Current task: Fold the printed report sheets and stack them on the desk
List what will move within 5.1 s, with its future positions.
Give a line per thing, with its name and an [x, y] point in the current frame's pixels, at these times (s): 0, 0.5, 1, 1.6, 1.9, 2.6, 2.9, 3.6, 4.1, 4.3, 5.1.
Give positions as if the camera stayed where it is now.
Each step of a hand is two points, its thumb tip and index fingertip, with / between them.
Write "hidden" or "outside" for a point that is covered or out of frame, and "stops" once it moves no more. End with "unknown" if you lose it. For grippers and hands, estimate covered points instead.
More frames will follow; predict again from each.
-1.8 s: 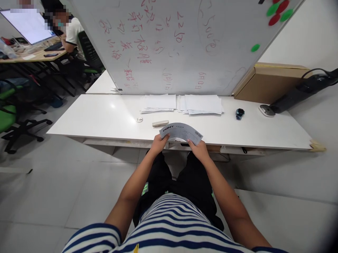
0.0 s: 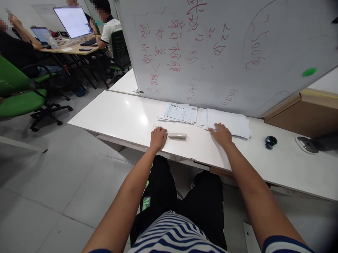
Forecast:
printed sheet with table: [228, 124] [228, 124] [230, 124] [251, 123] [243, 146] [218, 151] [209, 148] [211, 154] [210, 154] [210, 155] [195, 154]
printed sheet with short table: hidden hidden hidden hidden hidden [235, 124] [235, 124] [229, 124] [224, 125] [223, 125] [225, 153]
left hand: [166, 134]/[167, 132] [166, 134]/[167, 132] [166, 134]/[167, 132] [166, 134]/[166, 132] [166, 134]/[165, 128] [202, 149]/[199, 147] [197, 150]/[193, 145] [200, 152]/[193, 132] [199, 152]/[193, 133] [199, 152]/[194, 134] [193, 141]/[192, 135]
right hand: [210, 129]/[214, 126] [220, 126]/[219, 129] [221, 125]/[222, 130] [268, 135]/[266, 134] [267, 157]/[270, 158] [233, 168]/[232, 166] [244, 154]/[243, 150] [220, 133]/[217, 133] [223, 131]/[222, 131] [226, 130]/[226, 128] [239, 161]/[231, 165]

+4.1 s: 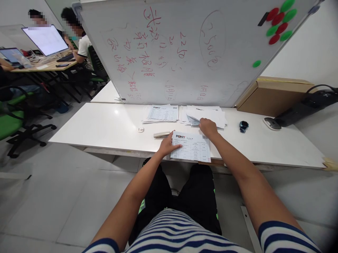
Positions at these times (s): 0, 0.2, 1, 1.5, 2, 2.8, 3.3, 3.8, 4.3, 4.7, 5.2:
printed sheet with table: [191, 146] [191, 147] [178, 148] hidden hidden hidden hidden hidden hidden hidden hidden
printed sheet with short table: [201, 118] [200, 118] [201, 143] [194, 146] [192, 147] [191, 146] [182, 146] hidden hidden hidden hidden
Testing Report cover and pages: hidden hidden [210, 118] [210, 118] [210, 118] [204, 119] [209, 147] [192, 149] [192, 145] [206, 165] [192, 144]
left hand: [182, 146]/[175, 130] [182, 146]/[176, 131] [176, 137]/[175, 133] [176, 137]/[176, 134] [178, 140]/[176, 136] [178, 140]/[176, 136] [178, 139]/[176, 137] [176, 137]/[176, 137] [176, 142]/[174, 140] [186, 170]/[177, 167] [177, 144]/[174, 144]
right hand: [202, 124]/[202, 124] [203, 122]/[204, 121] [215, 147]/[210, 152] [201, 154]/[198, 161] [218, 144]/[223, 141] [218, 127]/[216, 124] [202, 155]/[203, 155] [182, 155]/[182, 161] [205, 158]/[217, 156] [218, 162]/[221, 155] [205, 148]/[204, 145]

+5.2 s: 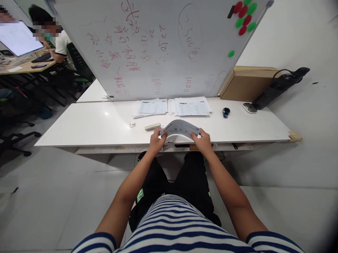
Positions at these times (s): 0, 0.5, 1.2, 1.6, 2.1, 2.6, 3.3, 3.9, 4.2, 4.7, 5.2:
Testing Report cover and pages: [180, 129] [182, 130] [187, 151] [180, 148] [174, 147] [174, 148] [173, 148] [172, 148] [171, 148] [185, 144] [185, 151]
left hand: [167, 133]/[164, 133] [171, 131]/[172, 131] [164, 131]/[159, 121] [158, 128]/[158, 130] [161, 118]/[162, 121] [163, 120]/[162, 119] [163, 120]/[162, 120] [164, 123]/[163, 119] [163, 120]/[162, 119] [142, 124]/[147, 123] [143, 124]/[150, 125]
right hand: [192, 133]/[192, 131] [189, 134]/[189, 132] [195, 156]/[195, 154] [189, 153]/[188, 151] [183, 150]/[182, 148] [182, 152]/[181, 150] [181, 152]/[181, 150] [181, 152]/[181, 151] [181, 152]/[181, 151] [195, 151]/[195, 149] [199, 156]/[198, 151]

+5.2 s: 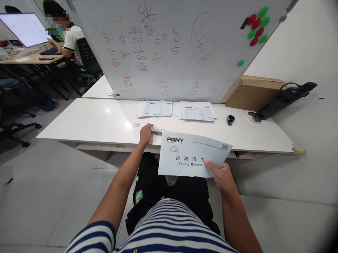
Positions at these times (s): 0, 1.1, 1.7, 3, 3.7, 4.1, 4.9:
Testing Report cover and pages: [192, 155] [182, 135] hidden [157, 108] stops
printed sheet with table: [198, 112] [198, 112] [198, 112] [198, 112] [191, 115] [184, 145] [166, 162]
left hand: [148, 124]/[154, 126] [153, 125]/[157, 127] [154, 124]/[156, 125] [154, 123]/[152, 127] [151, 122]/[149, 123] [174, 143]/[176, 142] [153, 163]/[158, 158]
right hand: [204, 161]/[202, 156] [190, 142]/[192, 139] unknown

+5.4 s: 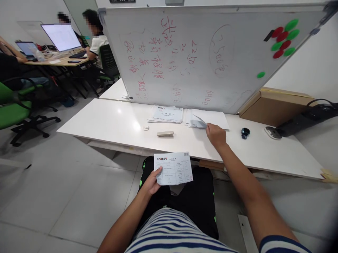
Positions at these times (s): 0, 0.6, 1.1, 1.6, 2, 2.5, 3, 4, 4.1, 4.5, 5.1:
printed sheet with table: [174, 169] [189, 151] [187, 147] [176, 154] [188, 144] [191, 149] [191, 151] hidden hidden hidden hidden
white printed text sheet: [208, 121] [189, 165] [193, 166] [197, 162] [190, 162] [188, 167] [189, 171] [188, 140] stops
left hand: [162, 167]/[167, 162] [175, 159]/[167, 151] [171, 156]/[174, 159] [173, 158]/[172, 163] [172, 158]/[172, 161] [174, 161]/[170, 163] [170, 160]/[167, 154] [177, 140]/[175, 136] [177, 141]/[174, 136] [176, 139]/[174, 135] [176, 142]/[175, 140]
right hand: [209, 128]/[208, 127] [192, 177]/[187, 173] [192, 178]/[187, 175] [197, 176]/[193, 171] [186, 178]/[183, 174] [202, 166]/[207, 163] [203, 170]/[202, 166] [197, 143]/[198, 138] [195, 145]/[197, 138] [196, 140]/[197, 135] [197, 143]/[196, 139]

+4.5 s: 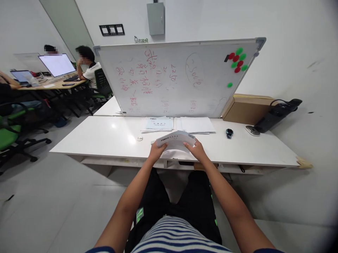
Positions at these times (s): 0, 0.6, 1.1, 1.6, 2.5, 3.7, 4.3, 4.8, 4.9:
white printed text sheet: [175, 144] [177, 146] [177, 147] [177, 147] [189, 161] [177, 158] stops
left hand: [168, 145]/[166, 141] [168, 147]/[168, 146] [168, 147]/[168, 146] [169, 149]/[169, 148] [163, 144]/[162, 140] [158, 133]/[160, 135] [165, 135]/[164, 135] stops
right hand: [185, 144]/[186, 139] [186, 146]/[186, 143] [185, 149]/[189, 152] [188, 151]/[188, 150] [197, 165]/[197, 165] [187, 160]/[186, 159] stops

